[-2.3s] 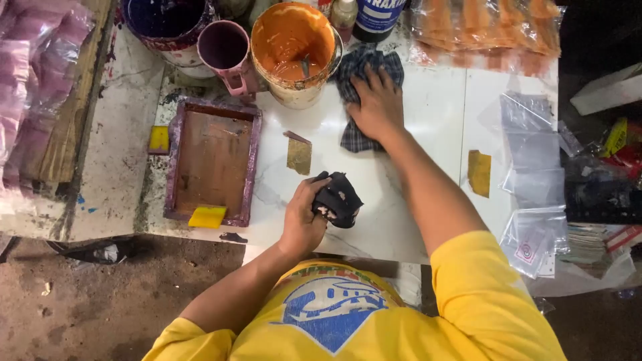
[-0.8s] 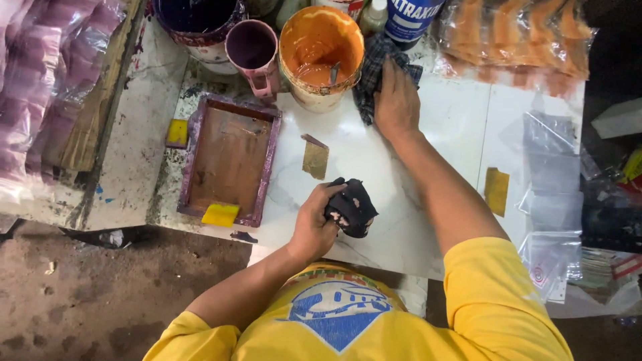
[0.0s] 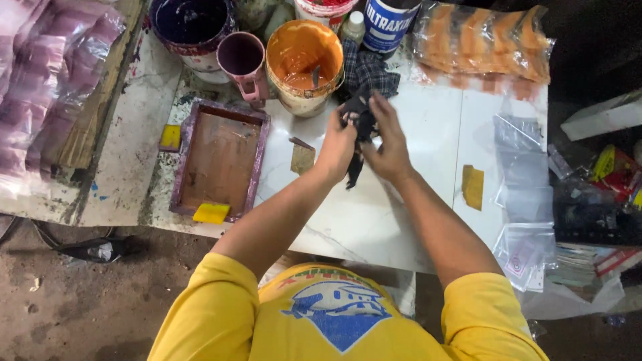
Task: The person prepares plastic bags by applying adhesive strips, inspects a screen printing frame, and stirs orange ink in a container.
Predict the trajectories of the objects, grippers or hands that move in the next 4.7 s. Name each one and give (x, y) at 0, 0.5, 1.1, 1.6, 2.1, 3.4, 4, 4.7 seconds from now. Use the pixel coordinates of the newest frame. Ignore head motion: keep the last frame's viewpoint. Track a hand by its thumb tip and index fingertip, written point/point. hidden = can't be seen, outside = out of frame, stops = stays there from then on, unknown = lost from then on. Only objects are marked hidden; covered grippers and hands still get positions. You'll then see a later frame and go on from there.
black floral cloth: (359, 125) (382, 65) (346, 128) (349, 162) (396, 104) (371, 74) stops
clear plastic bag strip: (524, 186) (524, 186) (524, 186) (524, 186) (524, 186) (523, 200) (520, 200) (523, 181)
left hand: (352, 118)/(347, 106) (354, 154)/(342, 143) (345, 119)/(341, 117) (350, 147)/(350, 150) (341, 179)/(344, 168) (362, 188)/(359, 161) stops
right hand: (361, 136)/(371, 99) (414, 46)/(411, 35) (350, 158)/(339, 137) (353, 168)/(349, 170) (414, 86)/(416, 95) (551, 194)/(561, 191) (486, 171)/(489, 160) (562, 140)/(554, 139)

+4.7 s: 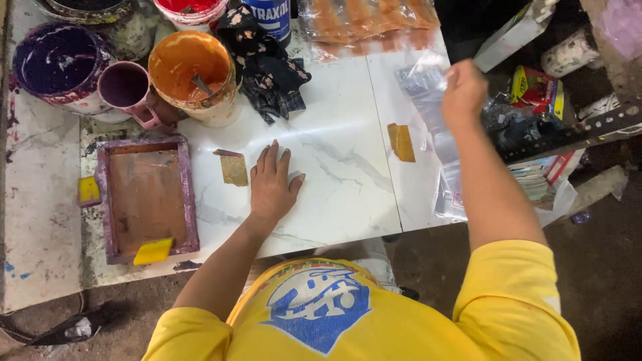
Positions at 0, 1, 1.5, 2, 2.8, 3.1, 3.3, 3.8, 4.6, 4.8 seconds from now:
clear plastic bag strip: (437, 120) (313, 184) (266, 180) (283, 195) (324, 189) (320, 191) (325, 191) (318, 198) (302, 171) (306, 168)
left hand: (301, 175)/(287, 152) (312, 177)/(311, 173) (264, 165)/(262, 173) (240, 149)/(243, 155) (302, 219)/(303, 213) (265, 188)/(268, 182) (271, 203)/(272, 194) (246, 185)/(252, 187) (307, 200)/(304, 176) (280, 182)/(292, 177)
right hand: (458, 73)/(451, 74) (319, 197)/(319, 159) (316, 207)/(317, 186) (329, 212)/(327, 209) (348, 132)/(347, 135) (377, 148)/(377, 153) (382, 156)/(378, 161) (388, 163)/(386, 166) (306, 201)/(308, 204) (302, 230)/(298, 211)

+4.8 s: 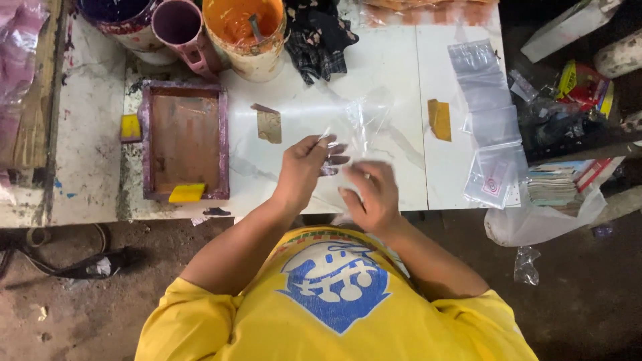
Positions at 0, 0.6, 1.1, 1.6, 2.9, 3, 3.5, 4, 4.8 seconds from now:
clear plastic bag strip: (356, 125) (312, 138) (308, 138) (339, 158) (350, 149) (349, 149) (349, 145) (352, 144) (354, 139)
left hand: (325, 139)/(336, 137) (273, 159)/(269, 150) (268, 161)/(277, 158) (296, 163)/(297, 160) (291, 153)/(291, 149) (292, 149)/(292, 149) (285, 135)/(287, 136) (280, 134)/(286, 131) (280, 122)/(289, 126)
right hand: (343, 187)/(342, 167) (352, 179)/(335, 151) (344, 151)/(330, 132) (381, 180)/(383, 148) (412, 137)/(413, 135) (410, 131)/(412, 132) (412, 125)/(411, 128) (408, 130)/(410, 128) (427, 123)/(421, 129)

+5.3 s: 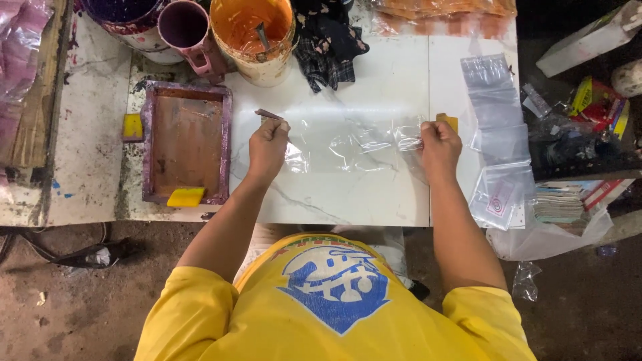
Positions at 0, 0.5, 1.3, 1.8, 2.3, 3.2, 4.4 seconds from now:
left hand: (282, 125)/(289, 129) (276, 122)/(286, 127) (275, 125)/(282, 122) (276, 118)/(285, 124) (284, 133)/(284, 138) (274, 117)/(285, 135) (284, 153)/(274, 128)
right hand: (425, 126)/(420, 131) (426, 120)/(421, 130) (435, 121)/(427, 134) (432, 123)/(423, 133) (424, 132)/(424, 142) (424, 132)/(421, 135) (421, 153)/(435, 130)

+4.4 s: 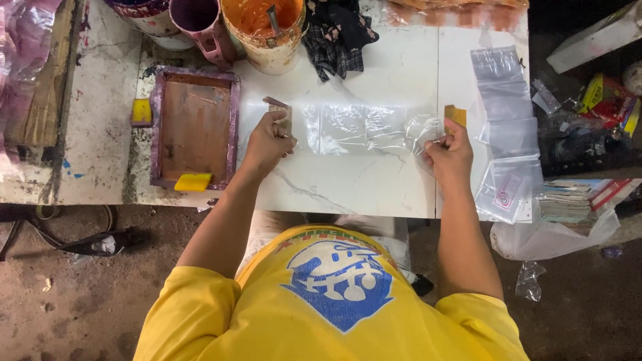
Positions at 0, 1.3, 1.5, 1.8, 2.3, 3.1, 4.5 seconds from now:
left hand: (291, 141)/(282, 116) (289, 133)/(281, 118) (288, 133)/(279, 119) (287, 135)/(283, 125) (289, 143)/(288, 130) (289, 145)/(292, 137) (293, 149)/(286, 149)
right hand: (429, 145)/(444, 122) (433, 140)/(442, 126) (434, 141)/(442, 130) (431, 148)/(438, 136) (438, 153)/(443, 143) (435, 156)/(436, 149) (438, 152)/(440, 145)

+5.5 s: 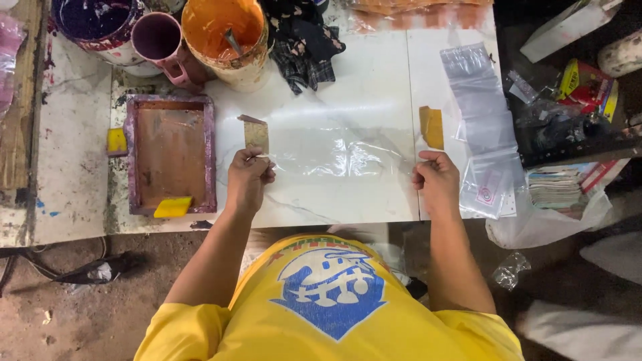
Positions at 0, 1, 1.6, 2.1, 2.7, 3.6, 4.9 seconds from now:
left hand: (266, 161)/(260, 153) (274, 145)/(265, 133) (273, 146)/(271, 140) (280, 156)/(266, 145) (273, 164)/(266, 152) stops
right hand: (419, 167)/(420, 158) (418, 149)/(421, 137) (426, 141)/(423, 142) (419, 148)/(429, 139) (423, 155)/(430, 145) stops

